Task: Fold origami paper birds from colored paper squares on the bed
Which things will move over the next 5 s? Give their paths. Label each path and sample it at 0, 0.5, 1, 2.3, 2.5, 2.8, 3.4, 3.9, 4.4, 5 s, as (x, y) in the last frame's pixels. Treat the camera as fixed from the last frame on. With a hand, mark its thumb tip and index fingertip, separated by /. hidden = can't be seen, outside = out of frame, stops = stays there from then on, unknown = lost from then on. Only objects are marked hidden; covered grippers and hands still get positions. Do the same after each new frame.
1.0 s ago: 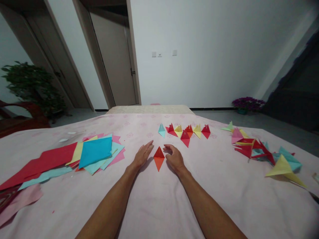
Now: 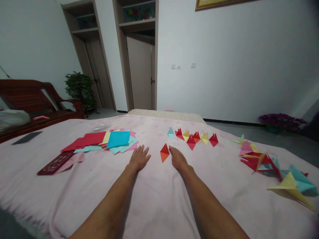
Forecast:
left hand: (150, 156)/(148, 148) (147, 159)/(145, 151) (146, 159)/(145, 152) (146, 159)/(145, 151) (145, 158)/(145, 152) (145, 158)/(145, 152) (159, 148)/(160, 147) (162, 150)/(163, 151) stops
right hand: (174, 156)/(170, 147) (175, 155)/(171, 147) (176, 156)/(171, 147) (175, 156)/(171, 147) (174, 156)/(171, 148) (173, 156)/(170, 148) (167, 149)/(166, 146) stops

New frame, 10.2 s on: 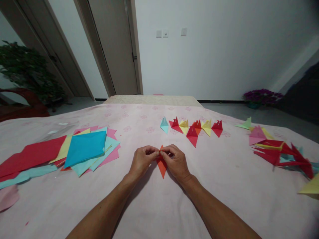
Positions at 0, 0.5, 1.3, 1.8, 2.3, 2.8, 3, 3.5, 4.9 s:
left hand: (160, 153)/(160, 153) (160, 153)/(159, 153) (158, 152)/(159, 155) (161, 157)/(160, 148) (166, 177)/(162, 150) (165, 180)/(159, 146) (163, 172)/(158, 146) (150, 154)/(155, 145) unknown
right hand: (162, 152)/(161, 153) (163, 152)/(161, 153) (163, 152)/(162, 155) (162, 158)/(164, 149) (162, 163)/(164, 146) (167, 169)/(167, 143) (172, 163)/(167, 146) (175, 153)/(171, 151) (172, 144)/(170, 145)

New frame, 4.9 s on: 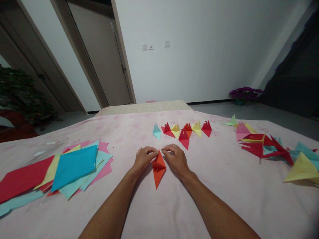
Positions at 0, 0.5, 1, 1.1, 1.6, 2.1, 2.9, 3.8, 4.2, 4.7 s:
right hand: (164, 150)/(162, 151) (163, 151)/(161, 152) (163, 151)/(161, 152) (163, 151)/(161, 152) (162, 151)/(161, 154) (164, 152)/(163, 155) (168, 147)/(163, 150) (170, 146)/(166, 147) (171, 145)/(168, 145) (166, 157)/(164, 154)

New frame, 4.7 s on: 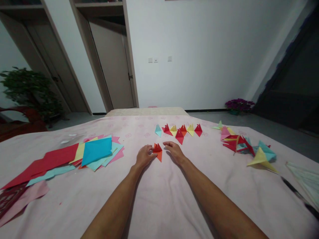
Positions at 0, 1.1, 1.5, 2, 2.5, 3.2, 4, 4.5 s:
orange origami bird: (158, 151) (154, 149) (154, 158) (156, 154) (155, 156) stops
left hand: (156, 154)/(155, 150) (139, 158)/(141, 153) (157, 149)/(154, 151) (155, 146)/(153, 148) (151, 145)/(152, 144) (152, 145)/(153, 144) (153, 143)/(152, 145) (152, 141)/(152, 145)
right hand: (165, 146)/(164, 144) (160, 146)/(159, 141) (154, 151)/(153, 144) (156, 145)/(156, 142) (155, 146)/(155, 145) stops

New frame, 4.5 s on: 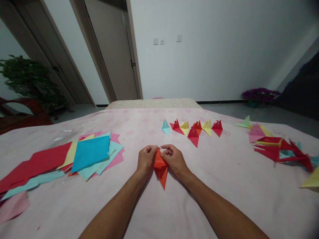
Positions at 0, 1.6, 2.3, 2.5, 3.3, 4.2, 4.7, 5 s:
orange origami bird: (160, 167) (168, 159) (168, 153) (166, 152) (167, 152) (178, 139) (177, 137) (177, 136)
left hand: (158, 145)/(158, 150) (166, 160)/(165, 152) (165, 159)/(164, 155) (163, 160)/(163, 153) (160, 158)/(165, 153) (154, 153)/(160, 149) (154, 153)/(160, 150) unknown

